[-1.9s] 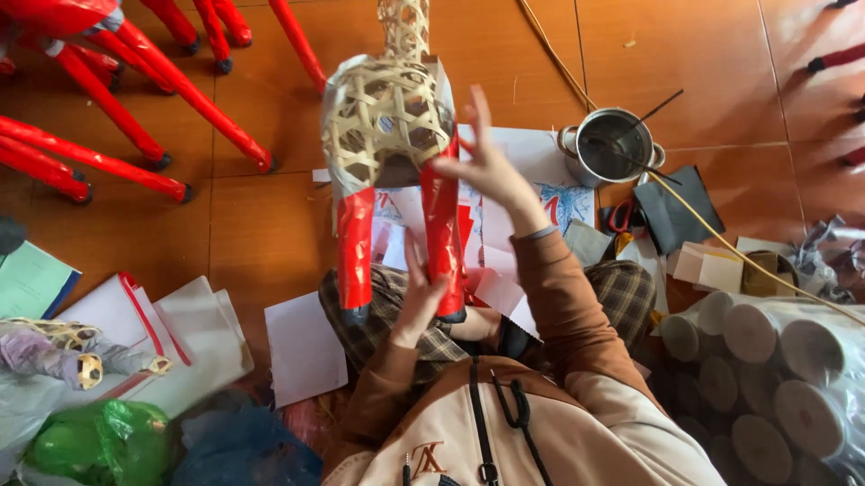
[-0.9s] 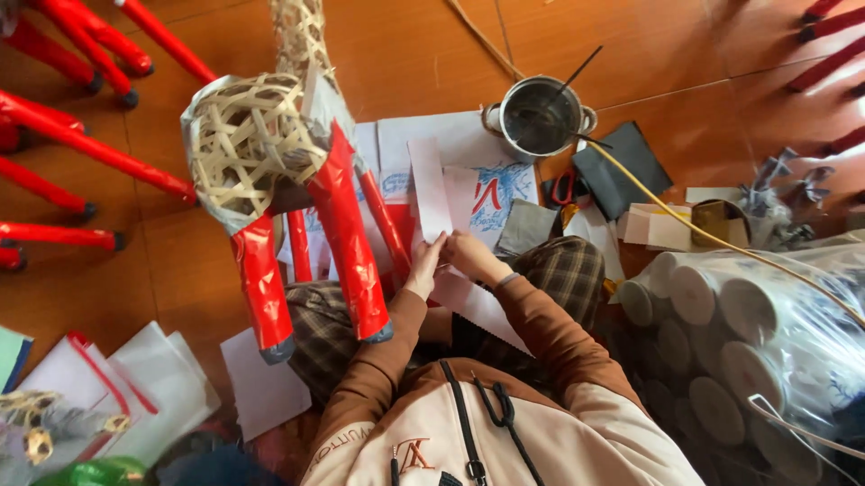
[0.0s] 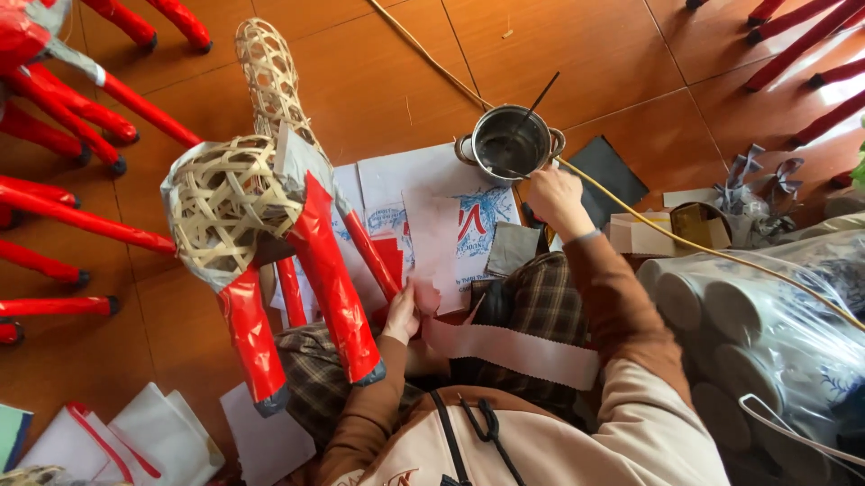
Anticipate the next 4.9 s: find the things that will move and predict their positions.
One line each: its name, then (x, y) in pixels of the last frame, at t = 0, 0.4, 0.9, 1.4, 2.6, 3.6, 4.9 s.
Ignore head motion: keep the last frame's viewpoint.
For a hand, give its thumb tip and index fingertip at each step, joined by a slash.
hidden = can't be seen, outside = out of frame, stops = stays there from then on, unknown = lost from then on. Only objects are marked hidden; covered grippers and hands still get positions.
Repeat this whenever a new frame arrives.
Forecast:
woven bamboo horse frame with red legs: (246, 212) (246, 212) (246, 212) (246, 212) (246, 212) (246, 212) (230, 221)
red paper strip with white back: (432, 250) (438, 245) (438, 260) (434, 234) (440, 265) (442, 268) (290, 339)
thin dark glue brush: (527, 175) (480, 230) (431, 214) (464, 283) (419, 220) (504, 186) (504, 186)
left hand: (415, 273)/(426, 277) (436, 277)/(433, 275) (440, 297)/(436, 291) (436, 259)/(440, 257) (457, 301)/(449, 300) (448, 278)/(437, 256) (284, 318)/(272, 293)
right hand: (537, 189)/(538, 192) (497, 232)/(486, 228) (460, 241)/(453, 224) (507, 312)/(503, 302) (445, 245)/(434, 230) (479, 297)/(469, 275) (281, 300)/(290, 310)

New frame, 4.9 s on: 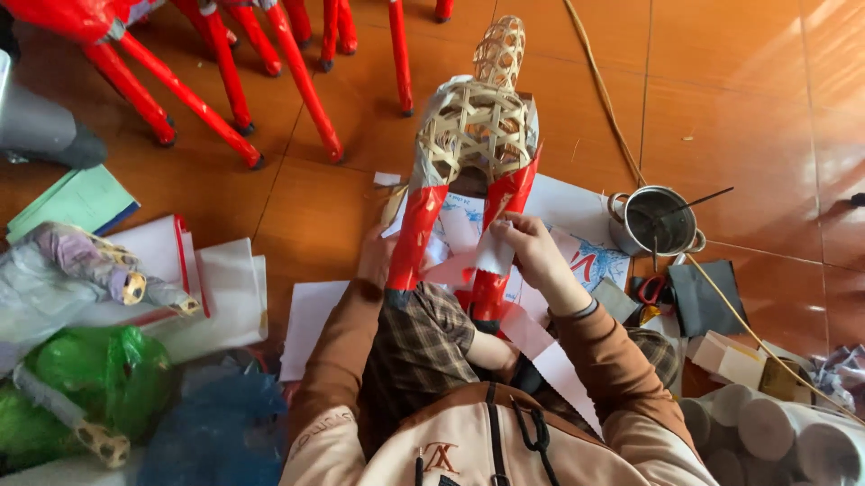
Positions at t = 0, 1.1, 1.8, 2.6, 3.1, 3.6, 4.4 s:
woven bamboo horse frame with red legs: (473, 146) (515, 117) stops
red paper strip with white back: (473, 257) (477, 198) (489, 199) (481, 167) (459, 163) (462, 164) (464, 167)
left hand: (418, 249)/(418, 224) (427, 170)/(418, 134) (465, 193)/(470, 191) (438, 151)/(438, 142) (425, 137)/(427, 140) (428, 139)/(430, 135) (450, 140)/(447, 133)
right hand: (491, 222)/(489, 235) (502, 184)/(511, 187) (507, 180)/(501, 188) (490, 167)/(479, 154) (466, 186)/(468, 146) (481, 178)/(476, 144) (482, 183)/(474, 149)

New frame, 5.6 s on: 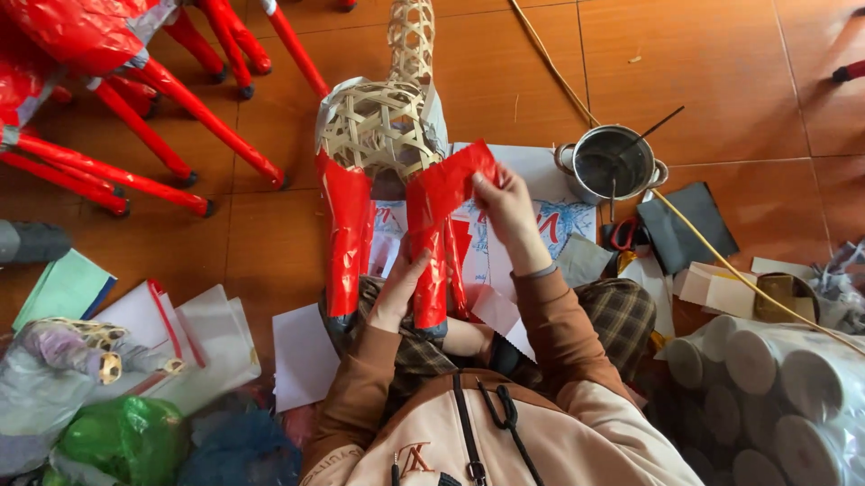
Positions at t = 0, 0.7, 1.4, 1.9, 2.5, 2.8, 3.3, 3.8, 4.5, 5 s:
red paper strip with white back: (446, 184) (431, 176) (435, 186) (449, 166) (400, 167) (400, 169) (397, 171) (418, 180) (464, 178) (459, 183)
thin dark glue brush: (612, 197) (612, 197) (612, 197) (612, 197) (640, 198) (555, 234) (438, 173) (631, 180) (580, 172) (580, 172)
left hand: (438, 249)/(418, 221) (434, 254)/(419, 234) (431, 249)/(423, 228) (469, 206)/(450, 169) (399, 159)/(397, 177) (383, 151)/(392, 149) (365, 161)/(391, 139) (380, 176)/(407, 128) (381, 187)/(406, 152) (448, 227)/(411, 196)
right hand: (465, 170)/(468, 169) (443, 152)/(447, 154) (467, 141)/(458, 148) (463, 159)/(483, 120) (622, 226)/(624, 221) (561, 257)/(553, 233) (485, 207)/(474, 194) (645, 219)/(647, 218) (482, 177)/(484, 162) (498, 159)/(492, 165)

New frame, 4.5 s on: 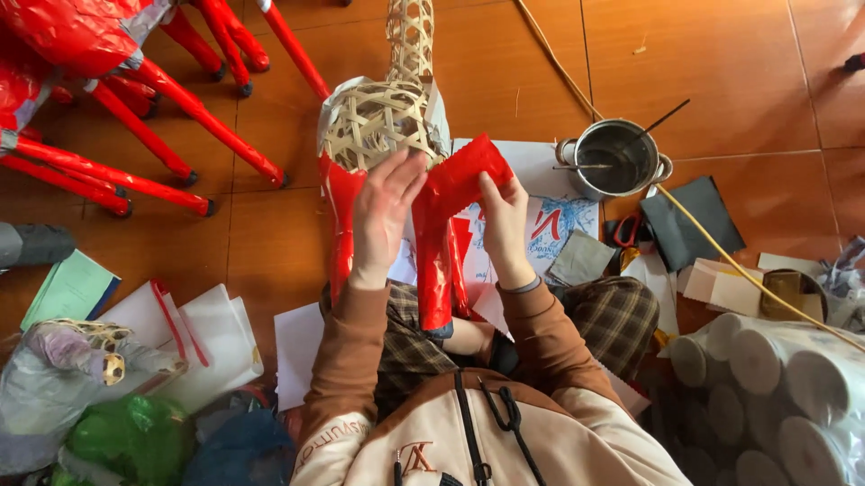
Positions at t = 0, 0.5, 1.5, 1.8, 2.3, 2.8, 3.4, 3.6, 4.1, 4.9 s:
woven bamboo horse frame with red legs: (383, 135) (384, 139) (375, 135) (375, 140) (373, 136) (356, 135) stops
red paper strip with white back: (461, 175) (455, 180) (427, 181) (427, 186) (430, 183) (415, 180) stops
left hand: (373, 187)/(400, 151) (445, 226)/(408, 194) (429, 218)/(403, 191) (440, 223)/(414, 191) (388, 261)/(354, 227) (327, 192)/(301, 162) (303, 169)/(299, 156) (309, 167)/(299, 148) (317, 172)/(306, 151) (318, 173)/(310, 149)
right hand: (479, 174)/(481, 159) (495, 155)/(489, 162) (475, 143)/(473, 130) (446, 178)/(440, 136) (471, 194)/(460, 171) (389, 147)/(415, 122) (396, 150)/(422, 137) (399, 154)/(423, 139) (404, 152)/(436, 138) (375, 165)/(415, 126)

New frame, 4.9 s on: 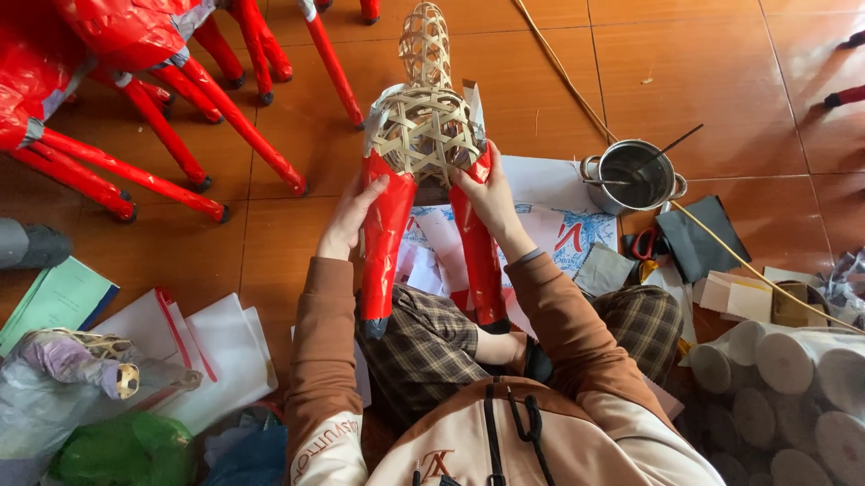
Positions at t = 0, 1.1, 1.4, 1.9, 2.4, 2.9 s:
long white paper strip with zigzag edge: (522, 319) (522, 319) (522, 319) (579, 332) (612, 312) (605, 309)
left hand: (402, 173)/(379, 152) (365, 167)/(336, 154) (335, 208)/(343, 218) (491, 320)/(495, 304) (523, 306)/(541, 301) (520, 298)/(531, 295)
right hand: (443, 170)/(478, 135) (515, 109)/(498, 104) (539, 239)/(544, 229) (539, 320)/(536, 307) (583, 316)/(571, 306) (563, 306)/(559, 306)

